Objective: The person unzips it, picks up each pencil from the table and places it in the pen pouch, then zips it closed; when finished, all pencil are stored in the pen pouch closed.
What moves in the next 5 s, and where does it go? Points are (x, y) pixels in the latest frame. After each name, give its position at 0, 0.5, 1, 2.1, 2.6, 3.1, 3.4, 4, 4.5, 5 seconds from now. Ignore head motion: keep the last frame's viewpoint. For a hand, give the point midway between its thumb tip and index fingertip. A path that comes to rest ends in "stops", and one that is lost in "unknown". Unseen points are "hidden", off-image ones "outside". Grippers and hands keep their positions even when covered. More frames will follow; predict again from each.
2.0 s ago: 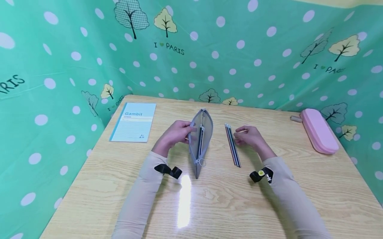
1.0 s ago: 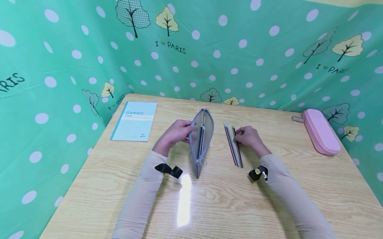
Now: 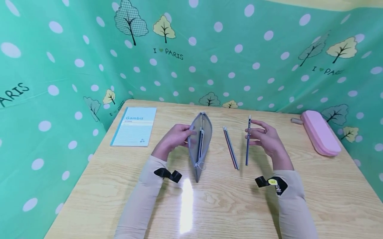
dark blue pencil: (248, 141) (247, 141) (245, 140) (231, 139) (222, 137) (217, 132) (213, 133) (208, 134) stops
right hand: (249, 126) (250, 125) (248, 123) (234, 123) (225, 119) (221, 115) (218, 115) (211, 119) (209, 120) (208, 122)

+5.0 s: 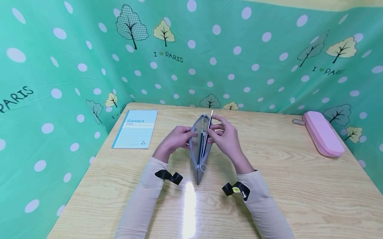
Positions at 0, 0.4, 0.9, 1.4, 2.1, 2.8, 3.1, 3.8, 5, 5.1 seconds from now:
dark blue pencil: (207, 135) (202, 147) stops
light blue pencil: (232, 154) (232, 154) (232, 154) (232, 154) (232, 154) (235, 156) (238, 149) (241, 147) (230, 144) (228, 143)
right hand: (208, 123) (211, 124) (229, 124) (231, 135) (229, 140) (230, 140) (236, 133) (242, 131) (234, 124) (232, 123)

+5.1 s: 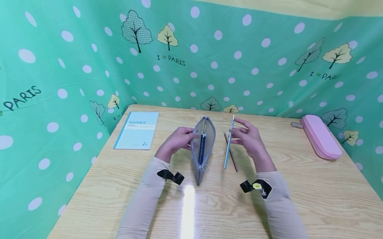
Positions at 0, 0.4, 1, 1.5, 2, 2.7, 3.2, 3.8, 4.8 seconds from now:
light blue pencil: (229, 142) (220, 139) (211, 138) (210, 138) (210, 138) (203, 149) stops
right hand: (232, 125) (223, 122) (216, 120) (215, 121) (213, 124) (213, 127) (225, 131) (233, 139) (229, 142)

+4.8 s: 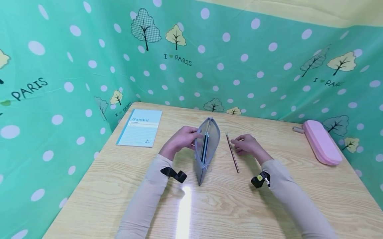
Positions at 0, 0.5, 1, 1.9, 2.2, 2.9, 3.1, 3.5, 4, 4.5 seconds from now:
pink pencil: (233, 153) (233, 152) (234, 152) (239, 142) (238, 142) (229, 141) (226, 140) (216, 136) (213, 136) (212, 136)
right hand: (232, 142) (229, 146) (230, 145) (234, 135) (235, 134) (228, 133) (225, 132) (216, 127) (213, 128) (212, 128)

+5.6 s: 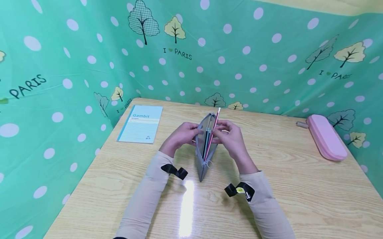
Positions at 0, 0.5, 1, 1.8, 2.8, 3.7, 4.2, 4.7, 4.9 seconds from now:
gray mesh pen pouch: (206, 145) (206, 145) (206, 145) (208, 144) (236, 135) (236, 148) (223, 148) (219, 148) (219, 150)
pink pencil: (212, 134) (212, 135) (207, 145) (207, 145) hidden hidden (221, 155) (216, 156) (216, 158)
left hand: (202, 132) (202, 131) (202, 131) (202, 132) (215, 143) (214, 139) (199, 136) (191, 134) (190, 135)
right hand: (213, 127) (213, 128) (217, 127) (205, 165) (217, 143) (226, 138) (242, 137) (249, 137) (253, 139)

